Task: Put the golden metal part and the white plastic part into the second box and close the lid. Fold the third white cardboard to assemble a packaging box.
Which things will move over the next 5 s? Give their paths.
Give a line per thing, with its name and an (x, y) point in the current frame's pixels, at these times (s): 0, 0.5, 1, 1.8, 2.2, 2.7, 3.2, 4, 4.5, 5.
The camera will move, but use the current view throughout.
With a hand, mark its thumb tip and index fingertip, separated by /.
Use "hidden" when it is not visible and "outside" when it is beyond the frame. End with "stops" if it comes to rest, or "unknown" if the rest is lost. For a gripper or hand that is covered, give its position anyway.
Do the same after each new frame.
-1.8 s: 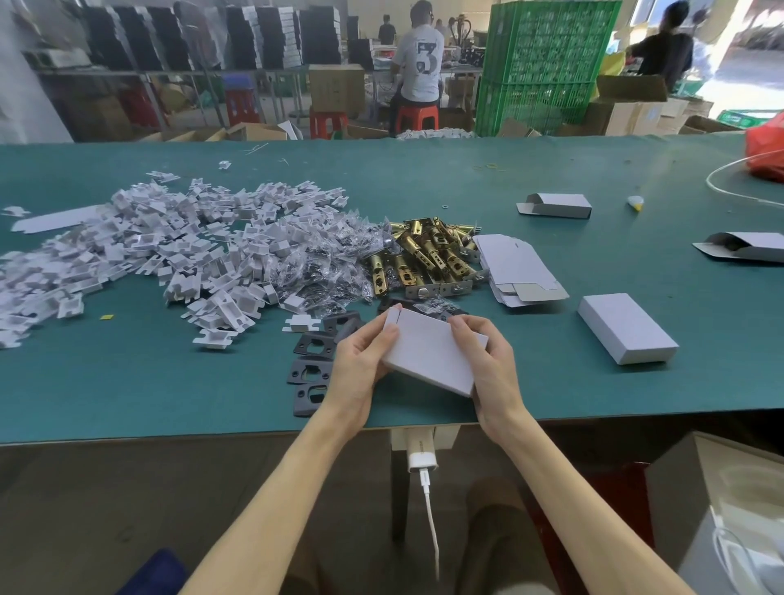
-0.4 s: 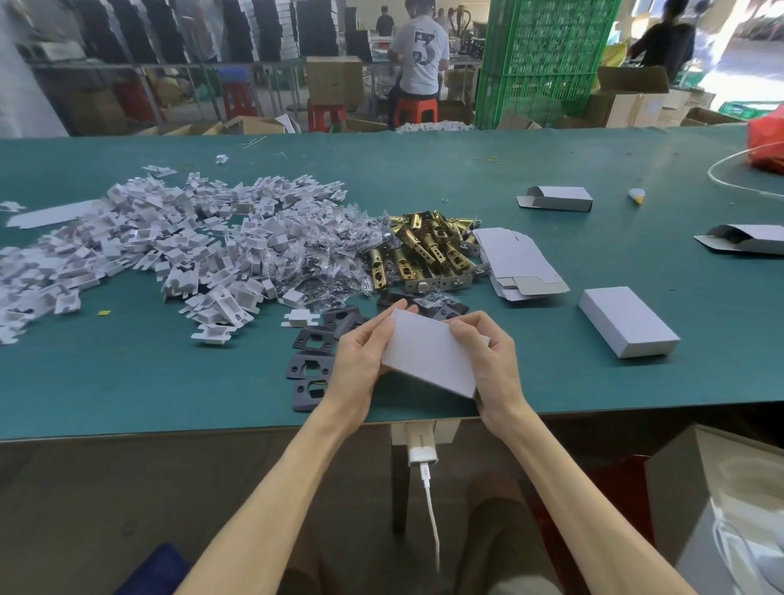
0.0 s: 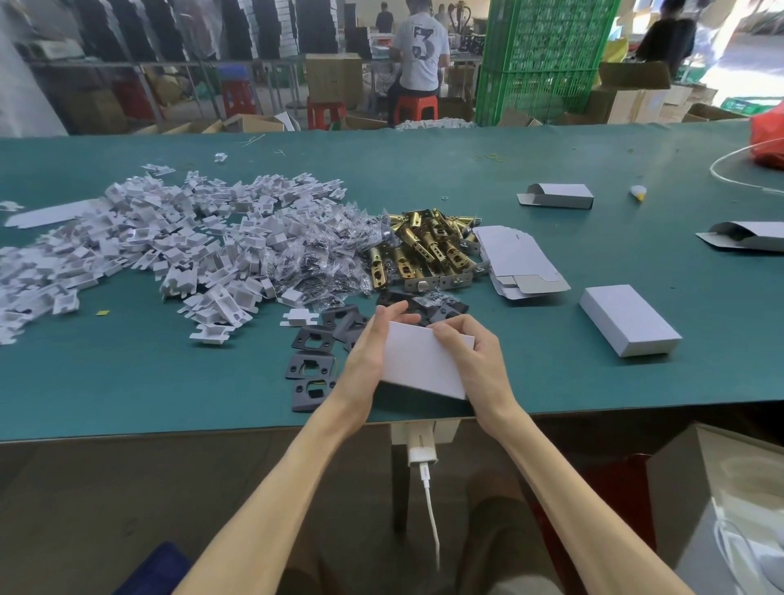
closed white cardboard box: (424, 359) (415, 349) (402, 348) (618, 294) (616, 289) (644, 299) stops
white folding carton: (519, 258) (519, 258) (519, 258) (519, 258) (519, 258) (515, 253) (470, 276) (372, 307) (386, 307) (400, 327)
left hand: (384, 305)/(410, 301) (392, 320)/(401, 316) (387, 322)/(394, 318) (387, 329)/(399, 320) (390, 331)/(400, 321) (388, 333)/(403, 324) (393, 317)/(414, 320) (384, 298)/(398, 308) (399, 319)/(420, 307) (435, 359)/(424, 306)
right hand: (436, 323)/(433, 338) (447, 299)/(426, 311) (391, 356)/(401, 305) (597, 312)/(654, 287) (601, 310)/(657, 263) (528, 294)/(534, 292) (502, 302)/(493, 294) (418, 363)/(412, 335) (429, 353)/(428, 322) (459, 344)/(457, 317)

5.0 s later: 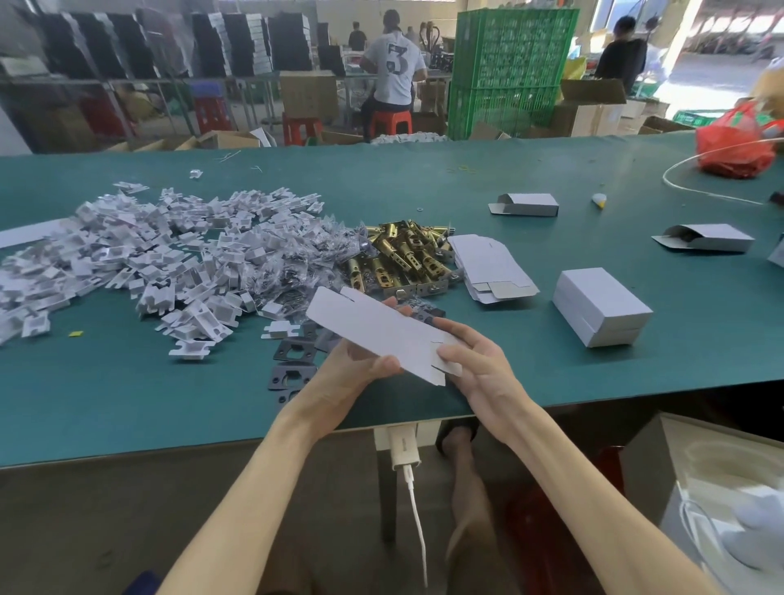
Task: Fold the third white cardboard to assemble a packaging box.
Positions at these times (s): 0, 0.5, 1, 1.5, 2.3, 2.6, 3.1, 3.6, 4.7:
white folding carton: (379, 334) (384, 337) (384, 341) (387, 343) (383, 339) (384, 340) (385, 330) (394, 338) (397, 357)
left hand: (411, 362)/(401, 314) (417, 377)/(404, 313) (416, 378)/(403, 316) (416, 379)/(409, 316) (410, 371)/(404, 327) (411, 370)/(405, 328) (395, 340)/(388, 318) (379, 327)/(385, 328) (383, 331)/(398, 324)
right hand: (434, 348)/(432, 323) (429, 348)/(431, 322) (431, 351)/(430, 323) (431, 348)/(432, 323) (433, 351)/(431, 324) (436, 349)/(433, 323) (429, 339)/(424, 328) (428, 341)/(425, 355) (420, 332)/(426, 303)

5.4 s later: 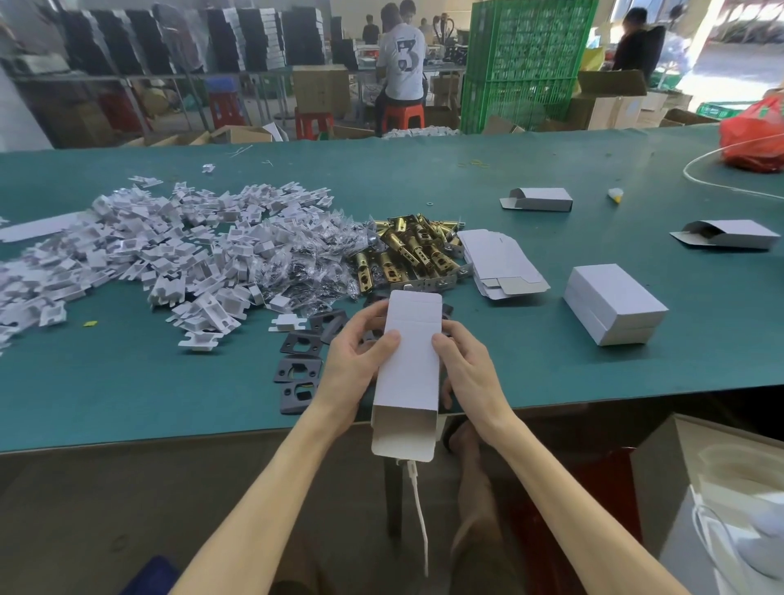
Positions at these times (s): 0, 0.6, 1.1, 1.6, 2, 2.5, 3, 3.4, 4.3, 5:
white folding carton: (409, 362) (415, 370) (417, 372) (424, 381) (401, 349) (411, 340) (423, 320) (424, 332) (428, 328) (432, 325)
left hand: (398, 328)/(391, 299) (401, 336)/(405, 313) (401, 338)/(401, 316) (413, 342)/(414, 331) (367, 319)/(375, 305) (375, 327)/(379, 306) (395, 340)/(384, 317) (367, 325)/(383, 315) (369, 323)/(372, 306) (375, 318)/(386, 304)
right hand: (434, 332)/(424, 326) (430, 333)/(422, 326) (430, 331)/(430, 309) (433, 331)/(431, 317) (439, 325)/(410, 327) (438, 338)/(432, 324) (477, 310)/(459, 305) (439, 329)/(438, 325) (449, 327)/(443, 325) (457, 325)/(450, 319)

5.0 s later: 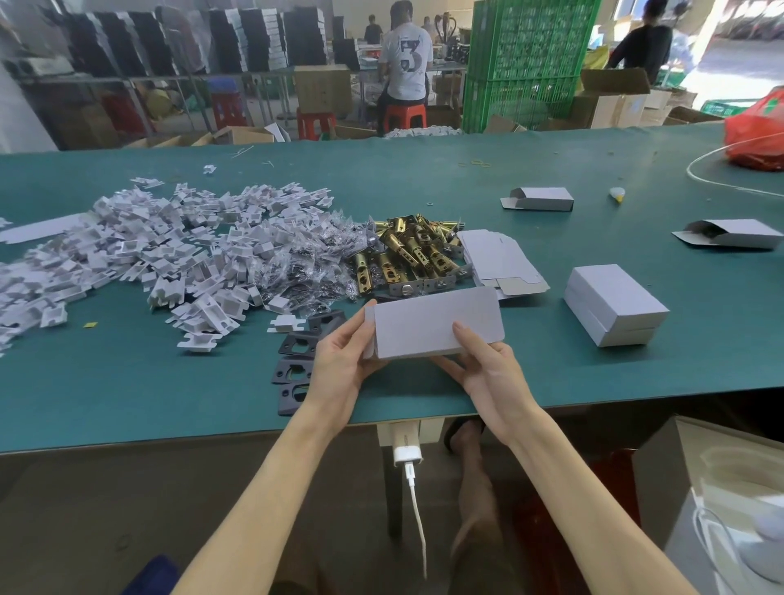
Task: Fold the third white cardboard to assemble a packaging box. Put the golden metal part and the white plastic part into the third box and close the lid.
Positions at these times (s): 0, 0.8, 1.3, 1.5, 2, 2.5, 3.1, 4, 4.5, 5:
white folding carton: (430, 325) (420, 338) (421, 338) (420, 336) (403, 320) (441, 323) (391, 324) (375, 327) (371, 323) (381, 323)
left hand: (373, 318)/(384, 304) (365, 322)/(385, 319) (387, 328)/(383, 309) (382, 327)/(378, 302) (364, 323)/(384, 319) (423, 356)/(410, 312) (412, 348)/(404, 324) (398, 340)/(380, 323) (392, 329)/(379, 318) (403, 338)/(386, 322)
right hand: (455, 325)/(448, 320) (430, 343)/(433, 337) (427, 344)/(433, 334) (423, 344)/(430, 335) (416, 362)/(453, 286) (440, 335)/(464, 294) (421, 344)/(417, 314) (421, 330)/(434, 305) (425, 284)/(433, 265) (420, 264)/(418, 251)

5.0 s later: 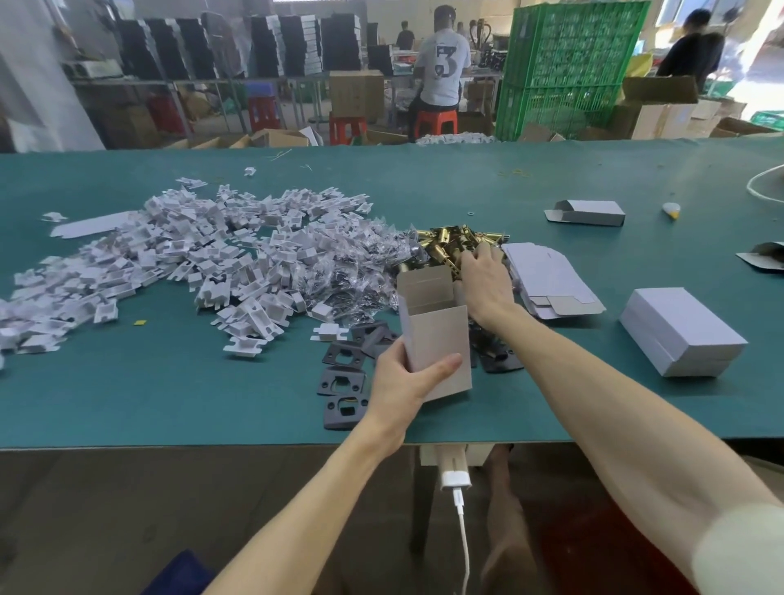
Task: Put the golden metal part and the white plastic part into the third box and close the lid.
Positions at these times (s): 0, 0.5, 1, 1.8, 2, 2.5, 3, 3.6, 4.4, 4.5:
white folding carton: (435, 340) (435, 337) (438, 339) (440, 344) (442, 345) (443, 352) (440, 364) (441, 335) stops
golden metal latch: hidden hidden (461, 235) (449, 283) (447, 293) hidden hidden hidden hidden hidden
left hand: (459, 358)/(438, 338) (459, 353)/(436, 334) (460, 357)/(439, 332) (461, 362)/(441, 335) (464, 364)/(443, 335) (465, 365)/(446, 340) (464, 364)/(446, 352) (456, 375)/(441, 344) (453, 368)/(437, 337) (451, 366)/(435, 337)
right hand: (469, 278)/(467, 265) (470, 249)/(465, 249) (487, 220)/(489, 218) (469, 243)/(454, 237) (455, 266)/(439, 267) (445, 303)/(428, 318) (398, 287)/(380, 280) (350, 341)/(337, 336) (352, 334)/(343, 325) (345, 332)/(340, 323)

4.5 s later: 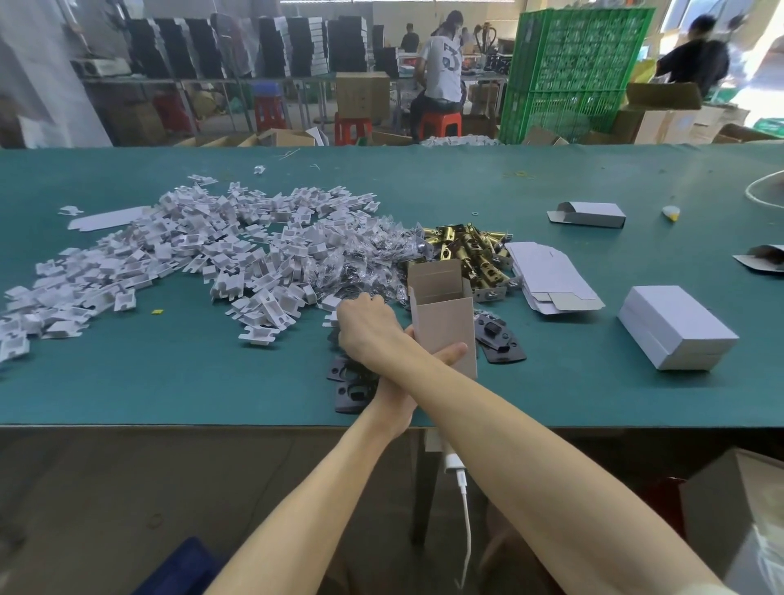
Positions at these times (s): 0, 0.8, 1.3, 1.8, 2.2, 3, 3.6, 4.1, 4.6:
white folding carton: (443, 325) (438, 323) (434, 322) (441, 334) (444, 337) (447, 356) (449, 327) (449, 320) (447, 335)
small clear plastic parts bag: hidden hidden hidden (356, 252) (448, 280) hidden hidden hidden hidden
black strike plate: (344, 369) (344, 369) (344, 369) (344, 369) (344, 369) (344, 369) (348, 369) (344, 331) (386, 242)
left hand: (456, 357)/(442, 330) (453, 350)/(436, 327) (451, 349)/(438, 327) (462, 348)/(445, 330) (465, 358)/(446, 331) (468, 358)/(449, 342) (473, 365)/(443, 334) (453, 355)/(446, 346) (467, 354)/(450, 335)
right hand: (355, 325)/(351, 316) (352, 327)/(336, 316) (346, 315)/(336, 302) (357, 248)/(366, 237) (444, 281)/(443, 260) (383, 292)/(386, 287) (356, 351)/(361, 347) (334, 312)/(343, 313) (381, 246)/(381, 240)

